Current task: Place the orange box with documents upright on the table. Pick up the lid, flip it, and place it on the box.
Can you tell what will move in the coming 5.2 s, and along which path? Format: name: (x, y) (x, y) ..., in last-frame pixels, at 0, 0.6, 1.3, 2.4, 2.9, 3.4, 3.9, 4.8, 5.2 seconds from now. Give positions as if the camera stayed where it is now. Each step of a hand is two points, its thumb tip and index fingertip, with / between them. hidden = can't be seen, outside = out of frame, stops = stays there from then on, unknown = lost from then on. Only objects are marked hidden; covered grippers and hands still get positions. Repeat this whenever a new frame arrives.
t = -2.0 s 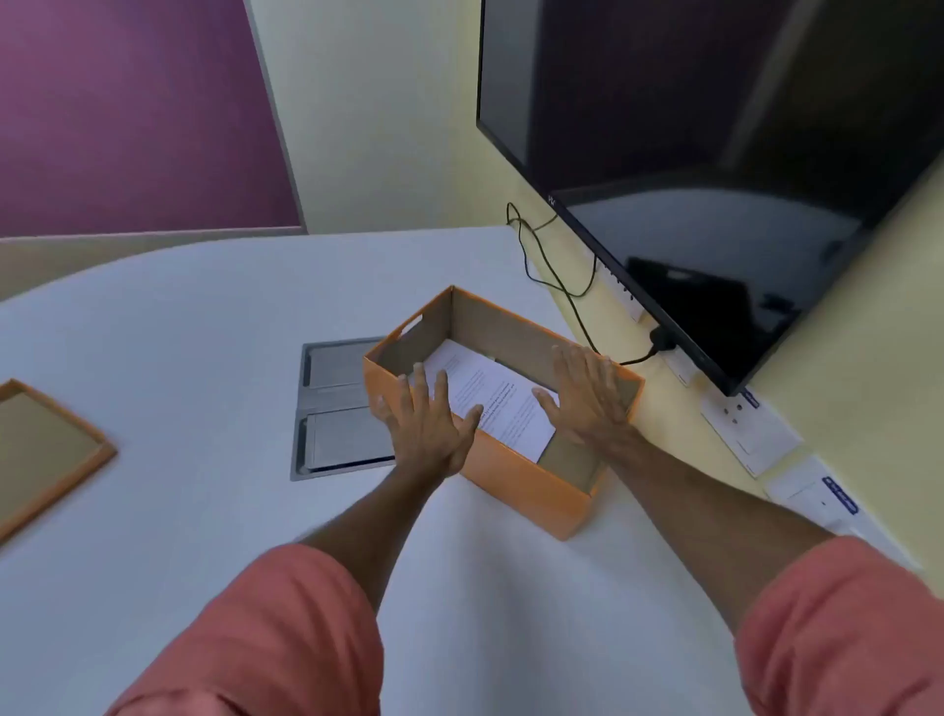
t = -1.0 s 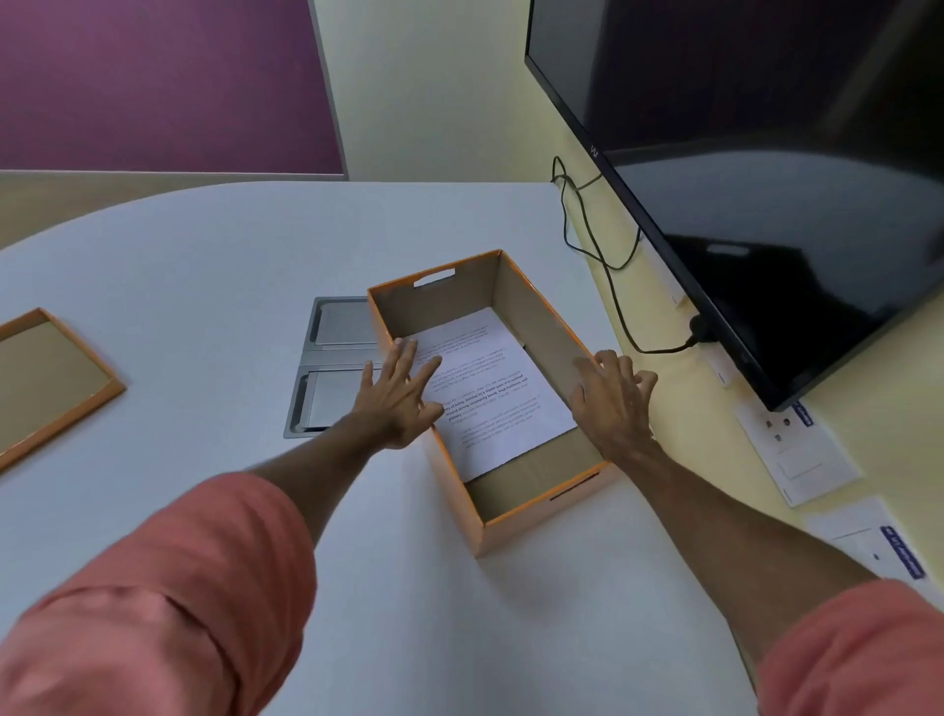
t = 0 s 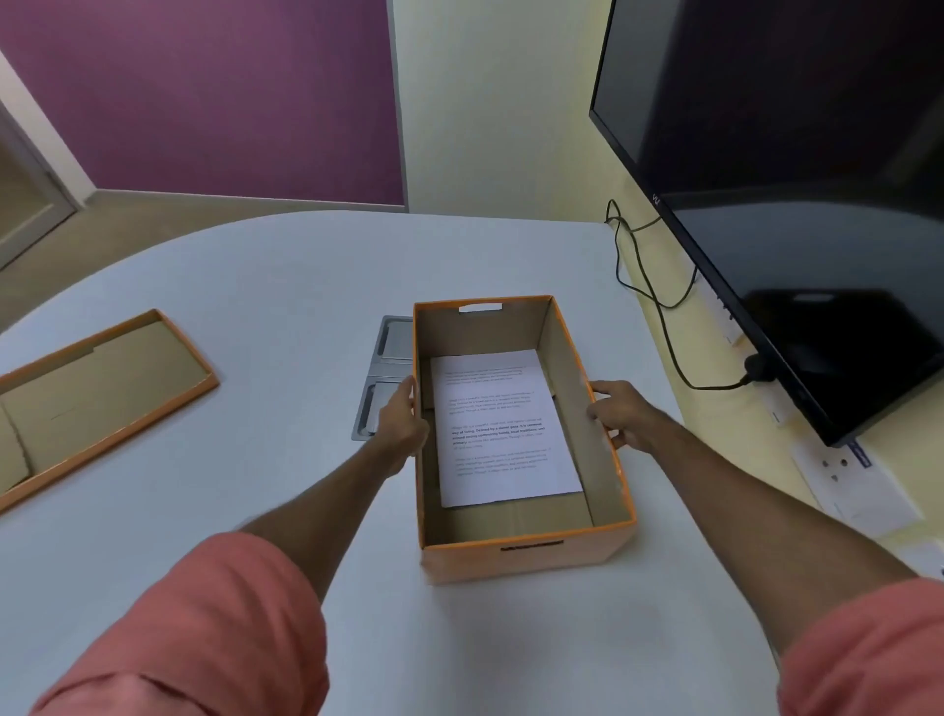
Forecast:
open orange cardboard box: (512, 435) (262, 565) (119, 713) hidden hidden hidden hidden hidden hidden
orange box lid: (86, 403) (86, 403) (86, 403) (86, 403) (86, 403) (83, 417) (117, 420) (150, 434) (166, 395)
left hand: (421, 427)/(417, 377) (263, 487)/(265, 426) (243, 554)/(252, 484) (77, 473)/(58, 428) outside (22, 455)/(14, 426) (79, 460)/(69, 438) (5, 371)/(39, 397) (26, 386)/(39, 387)
right hand: (597, 418)/(583, 393) (472, 499)/(465, 473) (453, 565)/(468, 524) (156, 463)/(205, 403) (33, 435)/(83, 393) (37, 447)/(76, 411) (114, 449)/(125, 417) (191, 425)/(206, 415) (207, 379)/(222, 356)

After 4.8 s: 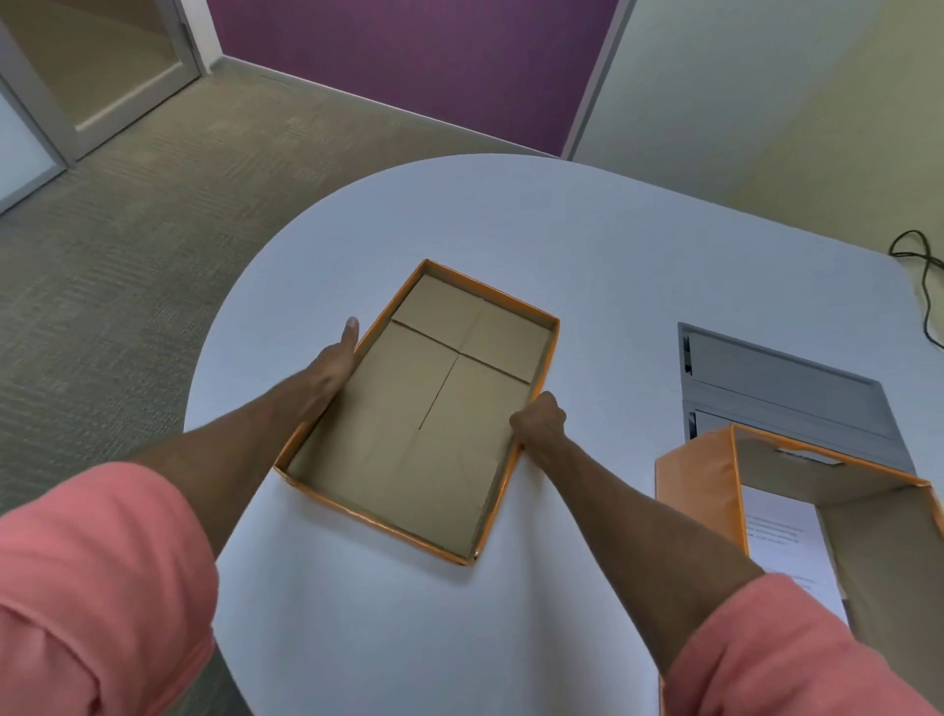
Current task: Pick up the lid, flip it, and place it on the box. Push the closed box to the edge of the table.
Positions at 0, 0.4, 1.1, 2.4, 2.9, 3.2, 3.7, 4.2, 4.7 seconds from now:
orange box lid: (432, 406) (480, 375) (766, 436) outside outside outside (928, 550) (876, 609) (856, 644)
left hand: (355, 319)/(351, 347) (397, 351)/(393, 349) (667, 449)/(657, 400) outside outside/(824, 423) (886, 414)/(763, 439) (814, 458)/(756, 458) (780, 519)/(761, 530) (764, 561)/(757, 577)
right hand: (522, 423)/(529, 412) (587, 386)/(586, 354) (940, 467)/(918, 411) outside outside outside outside outside outside

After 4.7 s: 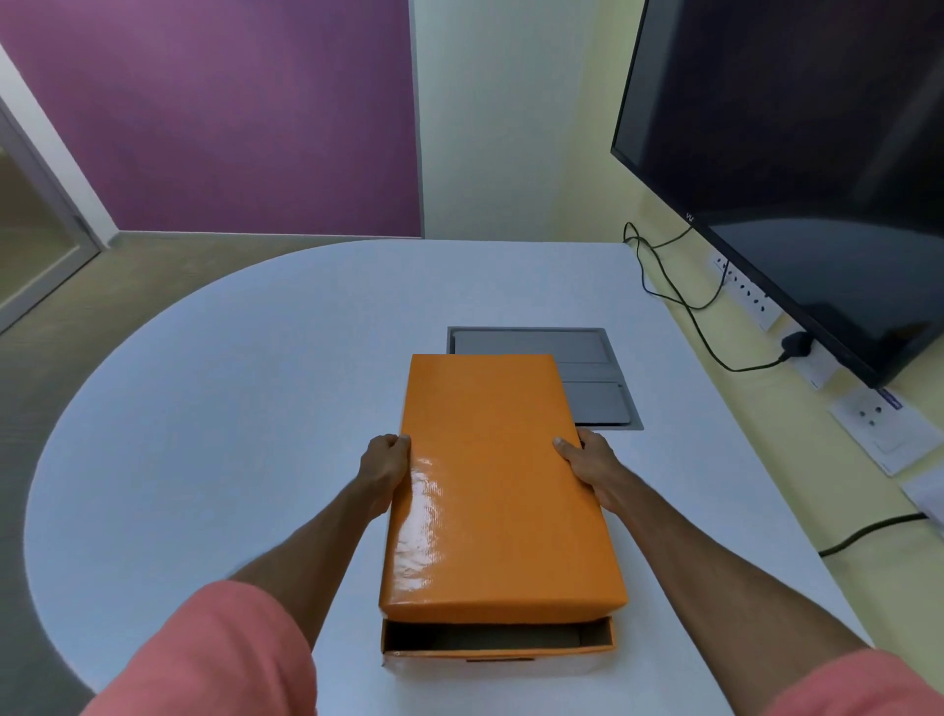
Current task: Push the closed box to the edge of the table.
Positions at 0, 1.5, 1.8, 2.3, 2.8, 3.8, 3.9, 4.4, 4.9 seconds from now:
open orange cardboard box: (497, 642) (497, 642) (497, 642) (497, 642) (497, 642) (512, 708) (555, 708) outside outside
orange box lid: (496, 480) (492, 510) (493, 508) (493, 510) (493, 510) (521, 512) (549, 510) (694, 523) (776, 542)
left hand: (402, 438)/(417, 455) (415, 497)/(404, 491) (433, 479)/(402, 452) (468, 453)/(445, 423) (475, 450)/(445, 430) (444, 484)/(428, 468) (468, 480)/(449, 464) (617, 498)/(587, 482) (699, 516)/(660, 500)
right hand: (554, 438)/(556, 437) (551, 493)/(583, 466) (538, 480)/(571, 446) (512, 446)/(532, 414) (516, 451)/(533, 411) (593, 481)/(598, 483) (611, 491)/(623, 478) (770, 507)/(767, 491) (852, 521)/(843, 505)

